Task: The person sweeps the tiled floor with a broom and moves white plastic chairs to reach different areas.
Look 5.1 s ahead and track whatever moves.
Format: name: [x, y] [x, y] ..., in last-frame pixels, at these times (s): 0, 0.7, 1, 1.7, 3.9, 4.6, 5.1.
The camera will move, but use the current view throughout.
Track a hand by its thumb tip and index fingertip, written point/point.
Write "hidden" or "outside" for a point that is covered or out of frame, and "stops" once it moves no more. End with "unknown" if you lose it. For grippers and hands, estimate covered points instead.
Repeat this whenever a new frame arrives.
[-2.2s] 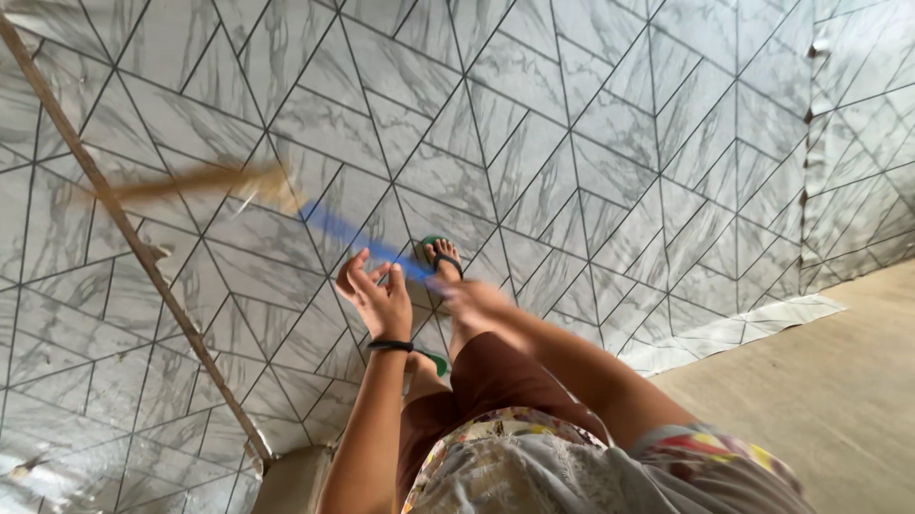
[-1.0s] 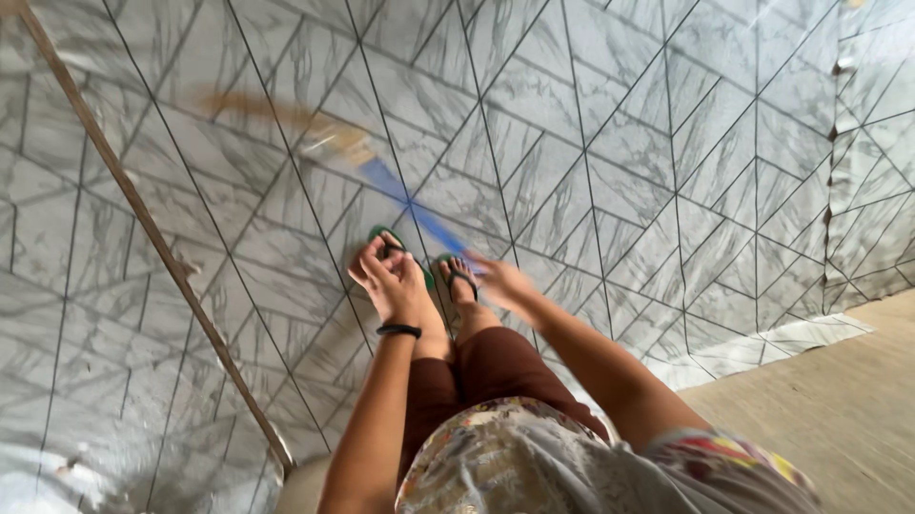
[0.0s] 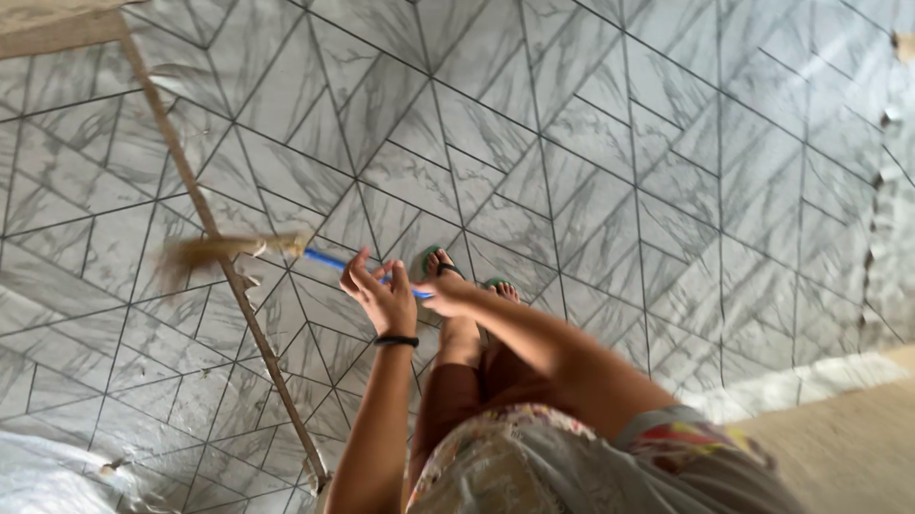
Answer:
straw broom with blue handle: [306, 253] [481, 229] [348, 235] [758, 183] outside [276, 159] [273, 93]
left hand: [395, 261]/[364, 247] [441, 248]/[416, 221] [477, 241]/[468, 229] [557, 120]/[531, 62] [513, 12]/outside [298, 196]/[256, 203] [206, 206]/[159, 217]
right hand: [422, 298]/[407, 280] [513, 266]/[517, 242] [461, 285]/[451, 258] [684, 210]/[692, 209] [658, 77]/[637, 52] [360, 171]/[362, 167] [418, 99]/[390, 80]

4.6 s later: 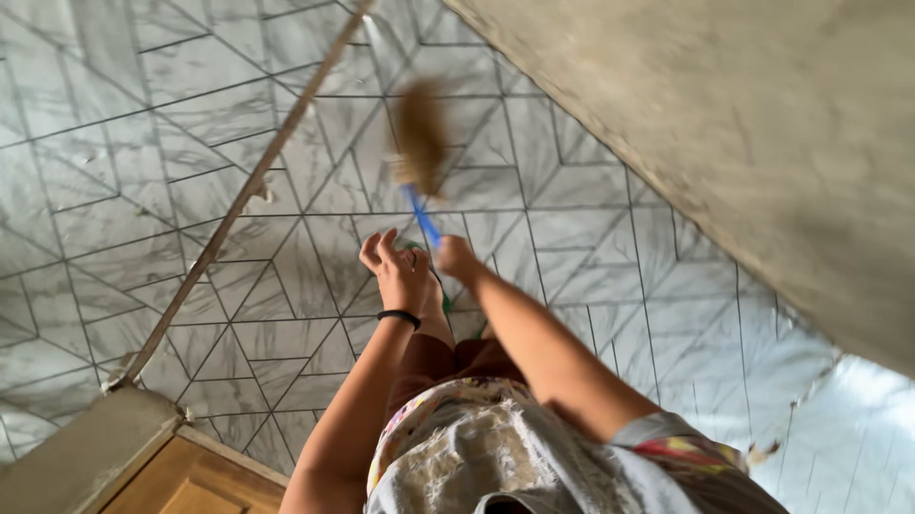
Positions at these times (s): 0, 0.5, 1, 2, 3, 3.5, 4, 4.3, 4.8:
straw broom with blue handle: [410, 187] [465, 176] [480, 90] [265, 107] [110, 228] [238, 241] [153, 298] [119, 241] [191, 332]
left hand: [421, 254]/[393, 231] [367, 208]/[333, 183] [386, 165]/[350, 140] [311, 163]/[269, 167] [171, 279]/[141, 299] [151, 281]/[128, 313] [129, 268]/[118, 305] [124, 279]/[116, 318] [118, 319]/[110, 353]
right hand: [451, 250]/[453, 246] [540, 279]/[536, 252] [487, 141]/[490, 145] [367, 137]/[360, 125] [254, 224]/[245, 221] [262, 185]/[269, 182] [200, 188]/[196, 194] [159, 186]/[163, 187] [188, 254]/[187, 252]

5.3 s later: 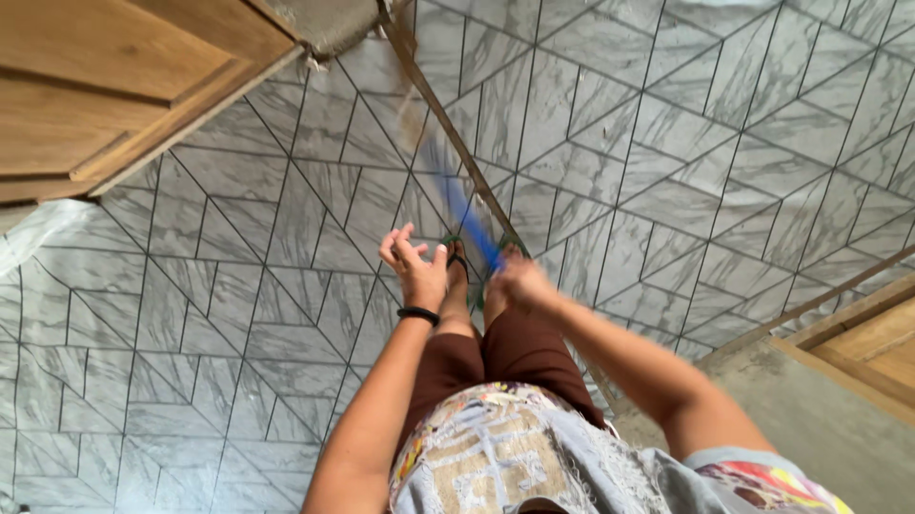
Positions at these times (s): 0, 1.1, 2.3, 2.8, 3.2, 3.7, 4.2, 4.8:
straw broom with blue handle: [432, 150] [551, 77] [553, 48] [643, 315] [538, 124] [616, 310] [577, 123] [581, 432]
left hand: [441, 248]/[410, 225] [485, 172]/[453, 143] [569, 141]/[573, 123] [582, 139]/[589, 123] [587, 148]/[598, 133] [607, 178]/[617, 166] [613, 205]/[623, 196] [622, 275]/[668, 253]
right hand: [504, 284]/[496, 280] [570, 152]/[570, 157] [520, 162]/[524, 145] [552, 335]/[566, 336] [479, 188]/[485, 182] [507, 328]/[520, 332] [506, 218]/[505, 210] [536, 411]/[536, 413]

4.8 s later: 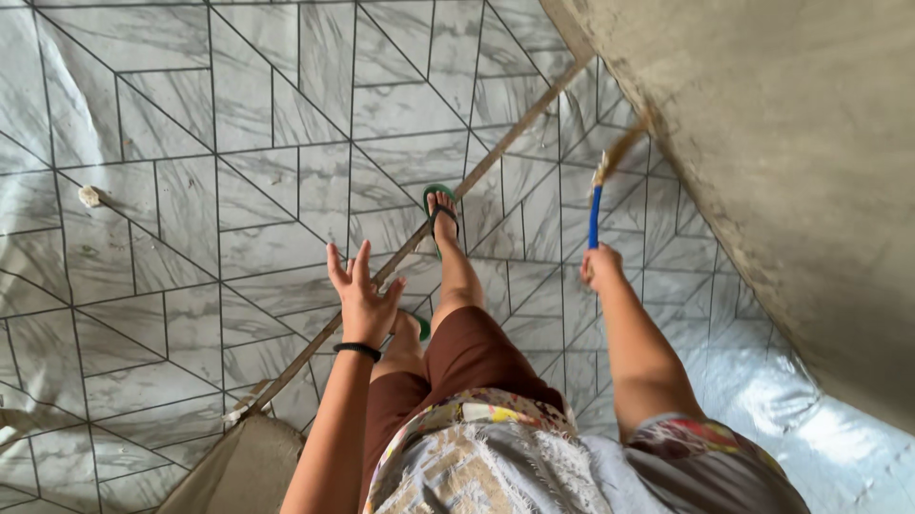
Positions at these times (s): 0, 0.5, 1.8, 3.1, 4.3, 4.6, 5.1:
straw broom with blue handle: [598, 187] [318, 164] outside outside outside outside outside
left hand: [403, 281]/[365, 241] [445, 167]/[406, 135] [402, 129]/[364, 106] outside outside outside outside
right hand: [578, 245]/[579, 244] [439, 200]/[425, 211] [569, 61]/[564, 41] [361, 41]/[361, 45] outside outside outside

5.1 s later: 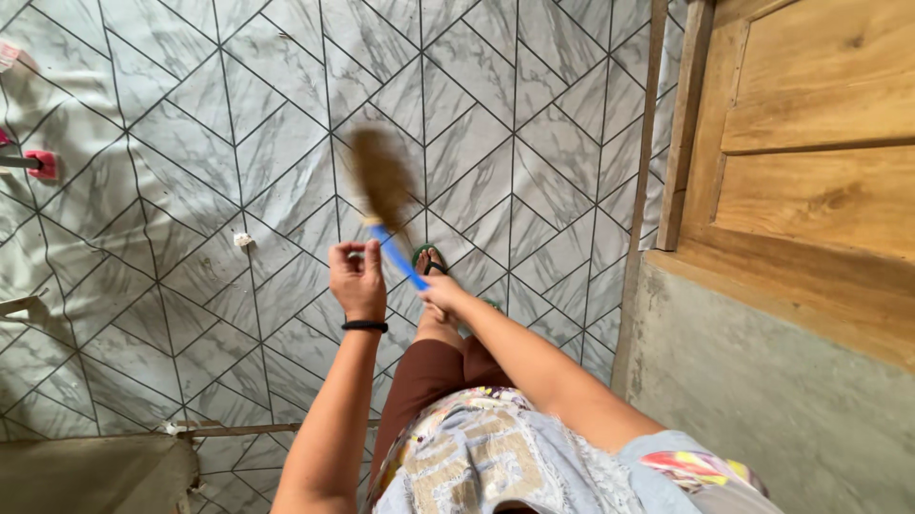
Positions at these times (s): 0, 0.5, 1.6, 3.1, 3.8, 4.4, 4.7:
straw broom with blue handle: [376, 227] [539, 131] [672, 1] outside outside outside outside
left hand: [374, 242]/[365, 254] [412, 233]/[381, 185] [528, 90]/[495, 69] outside outside outside outside
right hand: [425, 292]/[419, 285] [655, 255]/[659, 238] [766, 106]/[769, 102] [433, 43]/[437, 48] outside outside outside

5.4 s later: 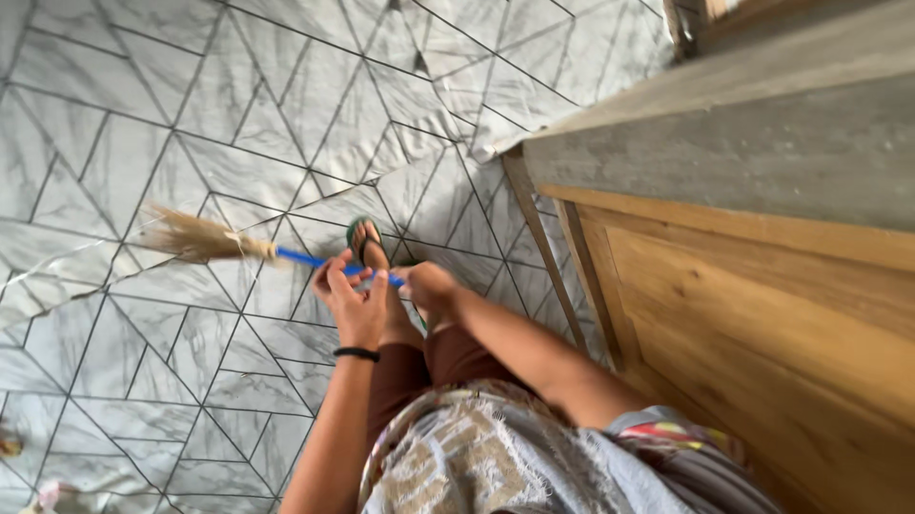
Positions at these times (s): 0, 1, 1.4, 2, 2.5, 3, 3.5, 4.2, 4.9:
straw broom with blue handle: [277, 251] [472, 48] [407, 100] outside outside outside outside outside [37, 31]
left hand: [381, 272]/[347, 251] [354, 164]/[325, 128] [331, 153]/[300, 121] [386, 79]/[357, 38] [434, 13]/outside outside [238, 73]/[184, 69] [101, 91]/[58, 97] outside
right hand: [402, 287]/[394, 275] [525, 191]/[524, 174] [438, 193]/[440, 181] [563, 123]/[568, 100] [566, 19]/[566, 29] [428, 36]/[413, 27] outside outside [149, 26]/[158, 27]

